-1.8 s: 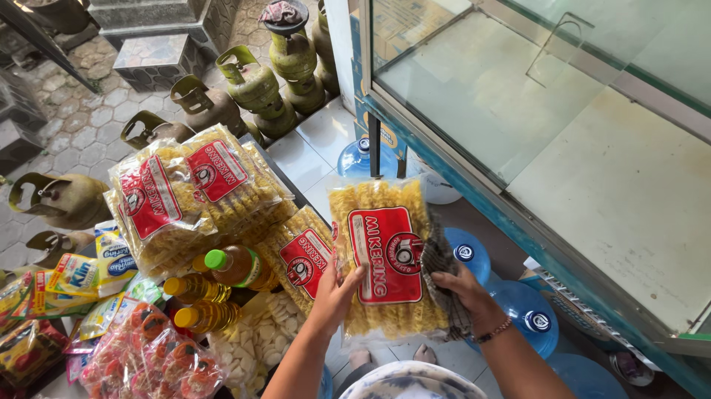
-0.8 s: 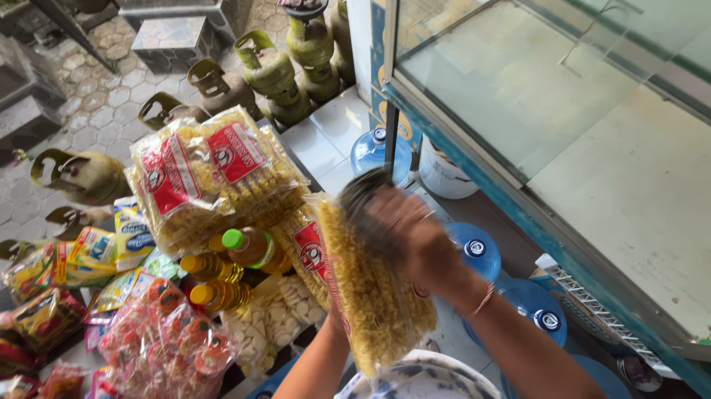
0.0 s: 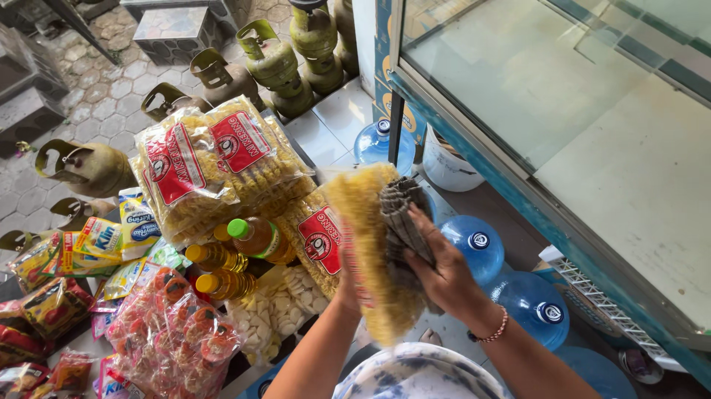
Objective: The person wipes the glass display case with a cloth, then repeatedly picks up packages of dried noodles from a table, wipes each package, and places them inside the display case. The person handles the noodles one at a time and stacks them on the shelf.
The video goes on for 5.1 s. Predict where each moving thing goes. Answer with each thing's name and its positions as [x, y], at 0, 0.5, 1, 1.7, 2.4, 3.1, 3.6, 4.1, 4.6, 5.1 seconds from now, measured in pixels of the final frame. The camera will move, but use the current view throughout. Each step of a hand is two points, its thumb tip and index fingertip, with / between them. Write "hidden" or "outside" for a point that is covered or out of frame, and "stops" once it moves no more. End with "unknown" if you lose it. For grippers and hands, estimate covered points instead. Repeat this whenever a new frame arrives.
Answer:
gray plaid cloth: [404, 227] [462, 284] [459, 223] [308, 223] hidden hidden hidden hidden [447, 226] [447, 226]
red-label dried noodle package: [372, 253] [412, 239] [381, 248] [211, 231] [381, 217] outside outside outside outside outside
left hand: [358, 228]/[379, 206] [356, 237]/[331, 208] [355, 265]/[357, 239] [226, 270]/[199, 246] [350, 253]/[345, 211] outside outside outside outside [692, 240]/[697, 177]
right hand: [412, 257]/[414, 215] [435, 260]/[435, 219] [454, 218]/[464, 194] [330, 251]/[328, 219] [445, 298]/[449, 233] outside outside outside outside outside

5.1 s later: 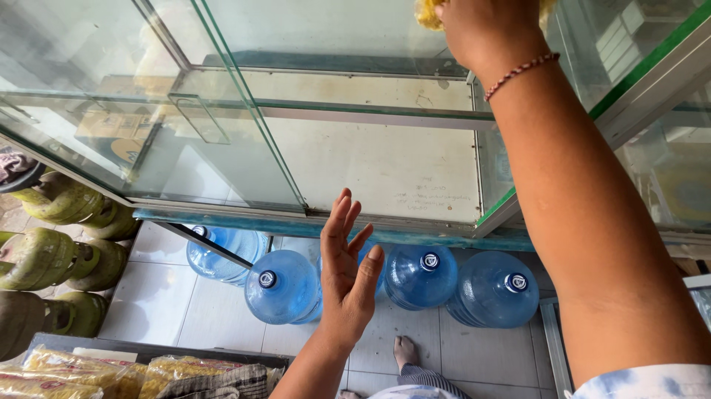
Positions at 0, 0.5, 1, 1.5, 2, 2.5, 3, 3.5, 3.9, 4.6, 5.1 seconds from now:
gray plaid cloth: [228, 383] [228, 383] outside [225, 377] [245, 375] [194, 370] [251, 381] [323, 320] [324, 330] [203, 375] [200, 387]
red-label dried noodle package: [433, 11] outside stops
red-label dried noodle package: [167, 387] [167, 387] [167, 387] outside outside outside [189, 396] [252, 367] [279, 384] outside outside
left hand: [375, 250]/[346, 202] [351, 279]/[318, 231] outside outside outside outside outside/[222, 393] outside/[255, 377] outside/[283, 375] outside outside
right hand: [443, 6]/[458, 4] [456, 52]/[460, 11] outside [236, 370]/[232, 353] [255, 371]/[250, 358] [223, 365]/[199, 345] [289, 370]/[273, 346] [296, 302]/[275, 306] [295, 308]/[267, 306] outside/[216, 389] outside/[261, 362]

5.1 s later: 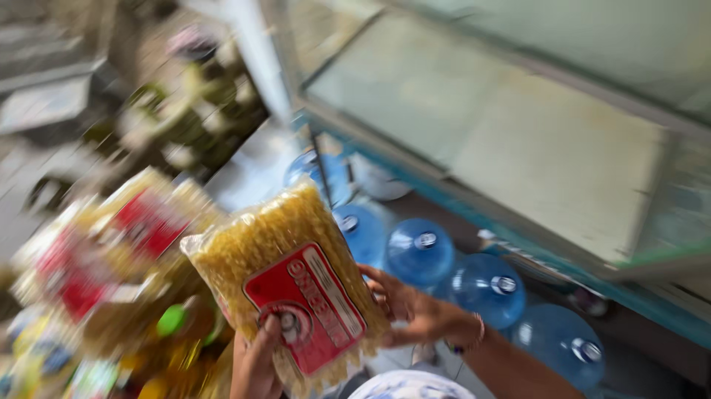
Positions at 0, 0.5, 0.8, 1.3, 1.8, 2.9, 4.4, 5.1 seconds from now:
gray plaid cloth: [289, 265] [291, 273] [291, 273] [291, 273] [291, 273] [291, 273] [324, 283] [377, 276]
red-label dried noodle package: [291, 290] [606, 199] [672, 52] [642, 9] outside hidden hidden hidden
red-label dried noodle package: hidden hidden hidden hidden hidden hidden [312, 292] [351, 292]
left hand: [272, 319]/[277, 295] [518, 239]/[495, 150] [605, 209]/[611, 122] [580, 149]/[594, 76] [567, 131]/[550, 62] [406, 284]/[390, 245] [298, 316]/[279, 305] [324, 305]/[315, 298]
right hand: [386, 335]/[358, 268] [651, 311]/[644, 237] outside/[705, 71] [688, 60]/outside [609, 41]/[589, 19] [457, 167]/[448, 142] [319, 284]/[319, 275] [380, 287]/[366, 284]

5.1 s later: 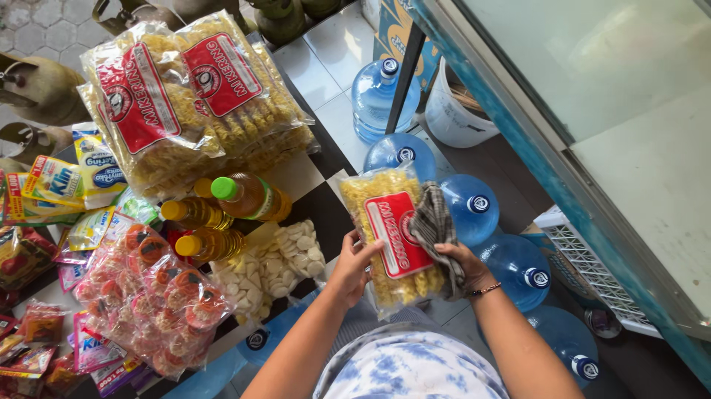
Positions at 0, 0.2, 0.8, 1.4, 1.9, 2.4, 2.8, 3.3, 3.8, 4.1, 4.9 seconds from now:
gray plaid cloth: [435, 235] [455, 244] [474, 231] [489, 167] [412, 253] [476, 225] [496, 194] [499, 228] [440, 198] [395, 230] [343, 205]
red-label dried noodle package: [393, 236] [410, 243] [404, 238] [441, 254] [419, 190] [415, 208] [442, 243] [450, 232] [431, 276] [397, 224] [297, 253]
left hand: [379, 243]/[366, 230] [402, 260]/[383, 228] [397, 249]/[398, 220] [433, 270]/[425, 228] [404, 212]/[412, 194] [407, 216]/[416, 197] [419, 242]/[432, 225] [399, 215]/[393, 193] [393, 222]/[441, 207] [371, 216]/[404, 198] [254, 259]/[289, 226]
right hand: [437, 247]/[420, 238] [452, 253]/[435, 242] [477, 248]/[476, 223] [473, 216]/[485, 171] [451, 282]/[443, 246] [475, 269]/[489, 228] [503, 221]/[484, 198] [484, 278]/[481, 229] [460, 250]/[479, 206] [425, 281]/[422, 246] [367, 260]/[359, 217]

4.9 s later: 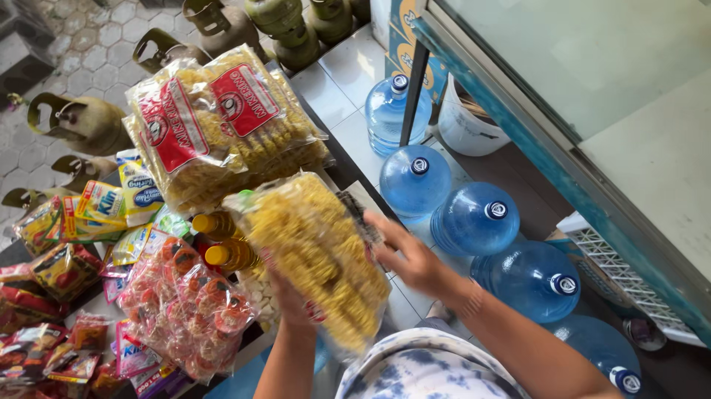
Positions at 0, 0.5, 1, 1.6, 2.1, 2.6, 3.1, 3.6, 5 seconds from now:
gray plaid cloth: [355, 213] [354, 234] [354, 234] [354, 234] [354, 234] [354, 234] [354, 234] [354, 234] [233, 118]
red-label dried noodle package: [313, 257] [450, 233] [706, 278] outside outside outside outside hidden hidden
red-label dried noodle package: [176, 127] [176, 127] [176, 127] [176, 127] [176, 127] [176, 127] [176, 127] [176, 127] [147, 119]
left hand: [275, 263]/[304, 232] [411, 260]/[381, 201] [642, 335]/[629, 227] outside outside outside outside [704, 297]/outside [138, 165]/[132, 153]
right hand: [378, 261]/[370, 222] [469, 321]/[490, 245] outside outside outside outside outside outside [244, 113]/[240, 96]

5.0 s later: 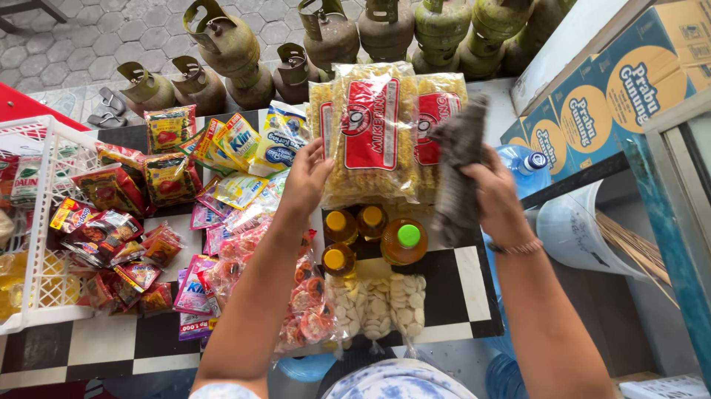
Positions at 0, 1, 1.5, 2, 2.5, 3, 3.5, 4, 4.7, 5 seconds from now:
gray plaid cloth: [458, 172] [464, 146] outside outside outside outside outside outside [543, 349] hidden
red-label dried noodle package: [372, 127] [380, 117] outside outside outside outside outside outside [491, 351] outside
left hand: [330, 160]/[323, 140] [361, 145]/[366, 122] [546, 375]/[544, 297] outside outside outside outside [653, 396]/[697, 397] [399, 296]/[427, 277] [504, 327]/[520, 293]
right hand: [467, 171]/[466, 148] [459, 155]/[463, 134] [637, 348]/[684, 313] outside outside outside outside outside [510, 343]/[522, 307] outside

